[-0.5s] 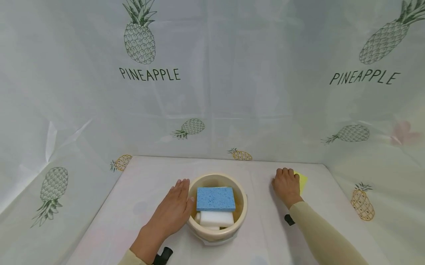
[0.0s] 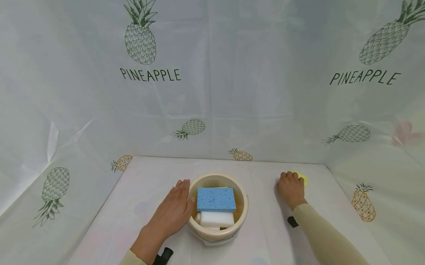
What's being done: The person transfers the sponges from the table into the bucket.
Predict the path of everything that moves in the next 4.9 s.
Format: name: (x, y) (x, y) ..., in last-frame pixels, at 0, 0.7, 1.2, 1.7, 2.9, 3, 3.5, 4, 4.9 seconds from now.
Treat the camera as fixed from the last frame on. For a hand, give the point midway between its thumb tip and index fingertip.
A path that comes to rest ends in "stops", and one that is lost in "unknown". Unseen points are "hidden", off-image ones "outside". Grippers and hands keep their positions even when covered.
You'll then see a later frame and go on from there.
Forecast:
yellow sponge: (301, 180) (302, 179) (304, 182) (305, 182) (300, 180) (299, 179) (285, 178) (269, 173) (228, 176)
right hand: (287, 185) (305, 192) (317, 196) (319, 199) (314, 194) (312, 194) (300, 188) (285, 182) (241, 181)

